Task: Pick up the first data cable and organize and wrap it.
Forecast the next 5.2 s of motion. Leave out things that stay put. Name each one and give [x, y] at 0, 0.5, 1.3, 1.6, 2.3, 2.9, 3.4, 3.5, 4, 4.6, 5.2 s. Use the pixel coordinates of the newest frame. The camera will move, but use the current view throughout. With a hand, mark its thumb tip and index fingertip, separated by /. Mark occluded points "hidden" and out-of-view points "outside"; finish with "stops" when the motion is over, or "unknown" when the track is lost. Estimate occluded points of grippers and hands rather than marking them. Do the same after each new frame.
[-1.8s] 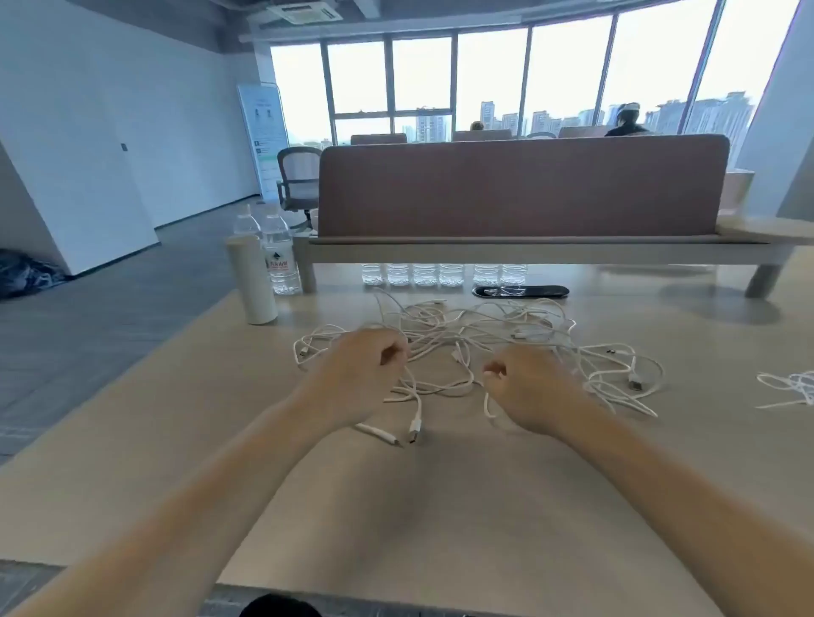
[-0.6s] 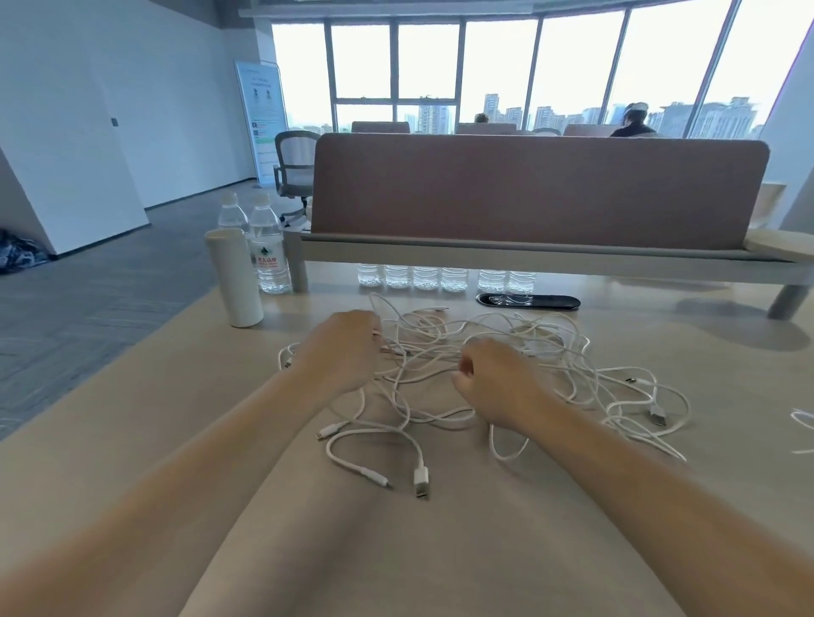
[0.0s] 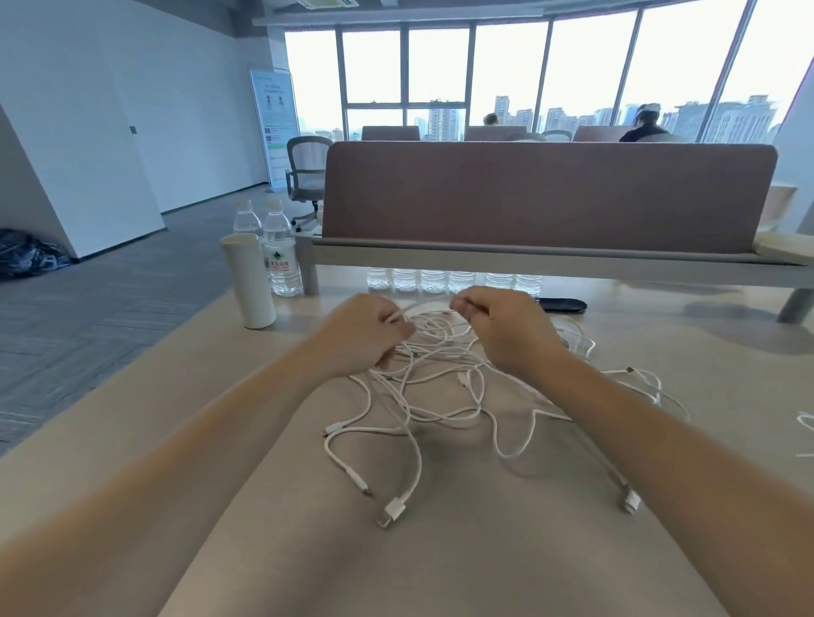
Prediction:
white USB data cable: [445, 305] [545, 254] [680, 172] [569, 252] [527, 341] [616, 400] [602, 387] [605, 394] [537, 408] [454, 433] [477, 439]
left hand: [411, 323]/[399, 347] [425, 275]/[424, 310] [474, 256]/[487, 302] [450, 274]/[456, 325] [479, 297]/[503, 321] [553, 337]/[570, 364] [552, 348]/[565, 372] [556, 344]/[574, 371] [475, 322]/[496, 347] [439, 289]/[459, 299] [405, 320]/[410, 357]
right hand: [458, 300]/[455, 314] [573, 253]/[552, 255] [683, 161]/[670, 199] [574, 275]/[561, 291] [583, 364]/[598, 379] [705, 548]/[713, 561] [616, 532]/[620, 537] [619, 524]/[624, 533] [634, 526]/[656, 544] [447, 550]/[480, 507] [555, 485]/[529, 495]

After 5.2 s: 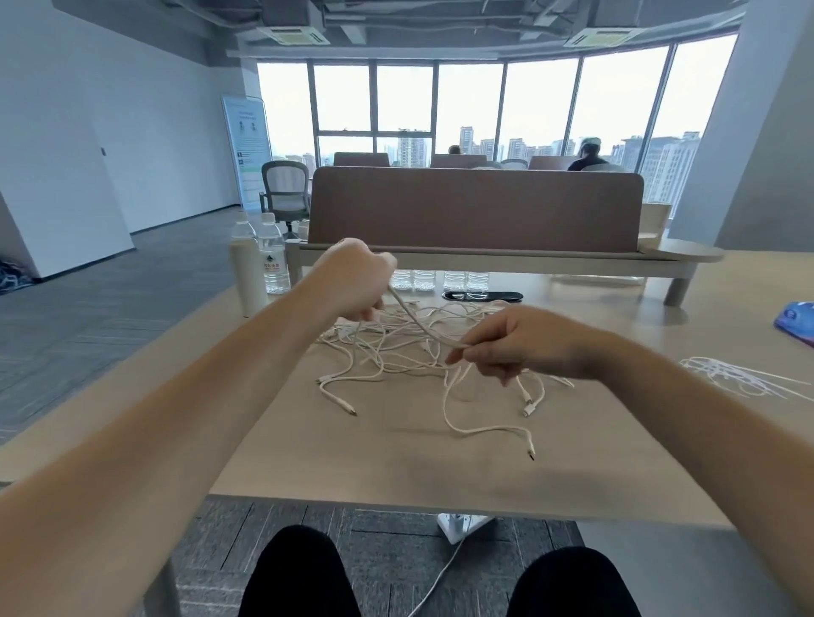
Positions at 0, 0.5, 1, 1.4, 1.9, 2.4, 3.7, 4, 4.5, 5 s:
white USB data cable: [420, 333] [418, 339] [403, 334] [410, 319] [402, 314] [389, 310] [399, 326] [406, 341] [404, 351] [397, 336]
left hand: [377, 267]/[381, 290] [440, 265]/[433, 322] [421, 264]/[418, 300] [410, 274]/[419, 296] [415, 266]/[437, 289] [402, 251]/[420, 256] [399, 289]/[408, 324] [405, 308]/[413, 343] [399, 327]/[422, 347] [386, 314]/[408, 330]
right hand: [463, 356]/[450, 365] [481, 300]/[467, 318] [462, 321]/[463, 320] [464, 283]/[462, 293] [437, 269]/[439, 275] [431, 298]/[424, 314] [412, 307]/[415, 307] [418, 319]/[420, 324] [418, 329]/[425, 334] [466, 318]/[467, 328]

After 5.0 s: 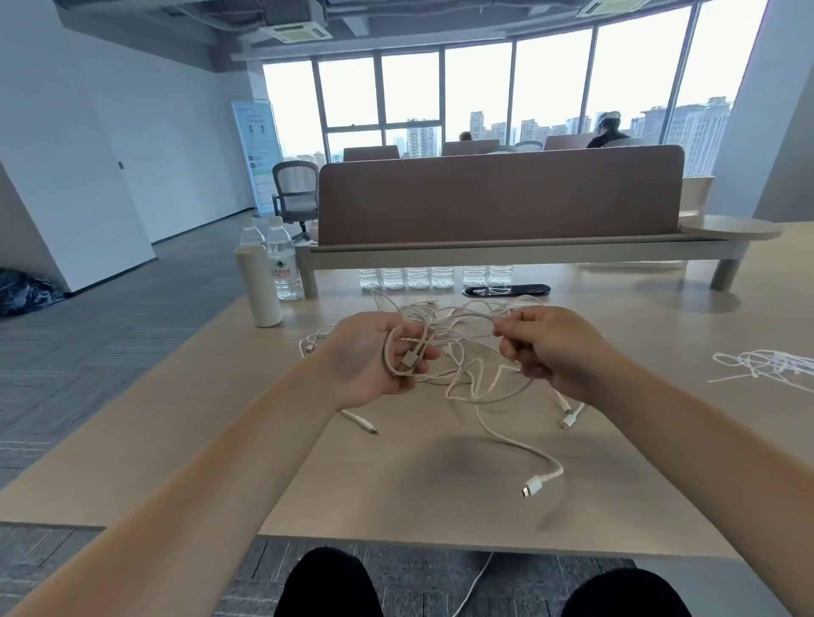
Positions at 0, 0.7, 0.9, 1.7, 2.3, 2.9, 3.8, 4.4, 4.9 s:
white USB data cable: [417, 349] [417, 355] [420, 356] [399, 335] [374, 332] [386, 326] [413, 341] [396, 339] [410, 345]
left hand: [404, 325]/[429, 340] [409, 323]/[428, 345] [422, 309]/[436, 349] [396, 305]/[421, 322] [375, 298]/[401, 313] [384, 294]/[408, 314] [411, 298]/[432, 341] [390, 307]/[406, 337] [402, 298]/[423, 345]
right hand: [494, 324]/[496, 336] [436, 339]/[433, 340] [428, 338]/[424, 347] [409, 385]/[417, 417] [407, 375]/[408, 389] [443, 351]/[452, 368] [440, 328]/[451, 351] [476, 306]/[476, 324] [425, 332]/[423, 357]

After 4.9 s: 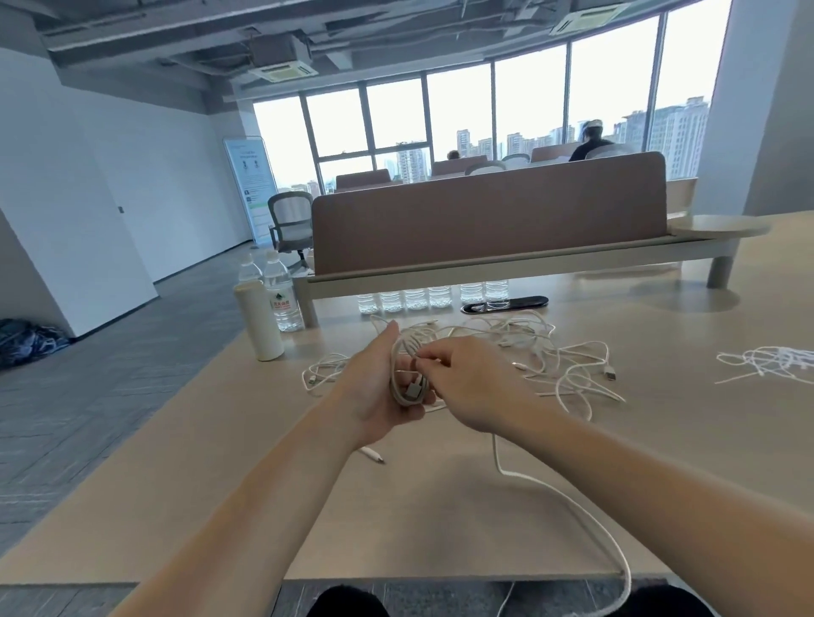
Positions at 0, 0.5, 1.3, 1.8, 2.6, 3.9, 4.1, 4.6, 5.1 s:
white USB data cable: [410, 371] [412, 364] [380, 362] [396, 378] [416, 383] [402, 368] [383, 364] [413, 375] [410, 382]
left hand: [398, 325]/[422, 371] [417, 358]/[411, 364] [376, 329]/[402, 352] [402, 348]/[414, 374] [419, 353]/[435, 386] [399, 338]/[426, 373] [380, 334]/[408, 369] [407, 346]/[436, 377] [406, 346]/[435, 377]
right hand: [423, 358]/[423, 382] [402, 394]/[423, 408] [418, 425]/[434, 443] [447, 363]/[465, 386] [452, 332]/[466, 348] [444, 342]/[445, 361] [470, 374]/[466, 357] [448, 338]/[451, 344] [423, 357]/[406, 352]

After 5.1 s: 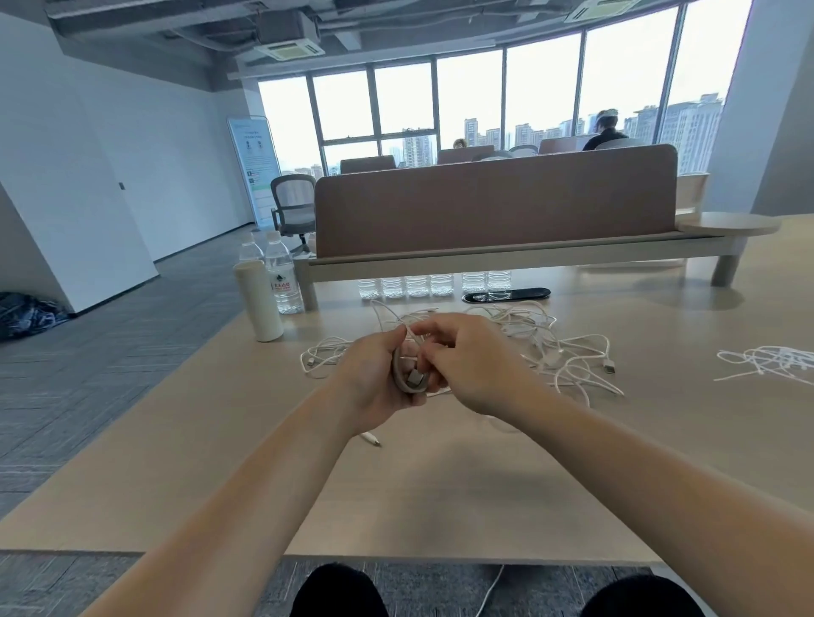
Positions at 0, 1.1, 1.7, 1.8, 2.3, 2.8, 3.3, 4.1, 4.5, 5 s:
white USB data cable: [410, 366] [386, 345] [407, 363] [411, 364] [403, 364] [426, 376] [426, 371] [431, 379] [434, 384] [439, 375]
left hand: [407, 330]/[435, 362] [378, 311]/[402, 346] [410, 327]/[426, 359] [414, 327]/[430, 362] [405, 326]/[418, 362] [427, 340]/[448, 373] [411, 310]/[453, 378] [430, 331]/[452, 388] [436, 343]/[457, 387] [440, 330]/[461, 379]
right hand: [424, 341]/[406, 336] [458, 382]/[464, 400] [439, 338]/[433, 352] [437, 339]/[433, 351] [448, 332]/[464, 339] [445, 321]/[449, 327] [442, 328]/[434, 325] [440, 340]/[437, 341] [445, 351]/[445, 356] [452, 338]/[455, 346]

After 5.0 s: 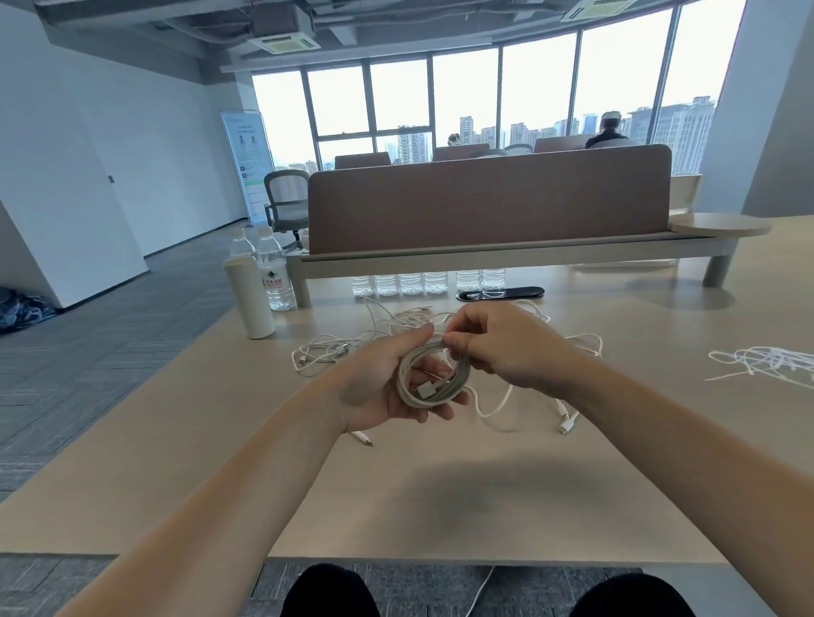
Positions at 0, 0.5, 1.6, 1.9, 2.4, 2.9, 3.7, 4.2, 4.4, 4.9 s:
white USB data cable: [432, 374] [434, 374] [680, 348] [699, 353] [700, 356] [699, 356] [682, 325] [530, 320] [492, 331] [433, 356]
white twist tie: hidden hidden hidden hidden hidden hidden [739, 295] [550, 315] [507, 315] [433, 324]
left hand: [434, 329]/[455, 378] [430, 334]/[449, 372] [676, 315]/[686, 351] [696, 322]/[705, 357] [700, 327]/[709, 361] [700, 327]/[709, 361] [676, 294]/[699, 334] [526, 293]/[555, 321] [486, 301]/[519, 338] [430, 318]/[454, 350]
right hand: [446, 336]/[449, 345] [442, 338]/[447, 344] [761, 351]/[763, 361] [767, 359]/[761, 365] [769, 351]/[763, 352] [767, 351]/[765, 355] [746, 303]/[742, 307] [574, 357]/[568, 360] [524, 335]/[514, 341] [428, 316]/[424, 327]

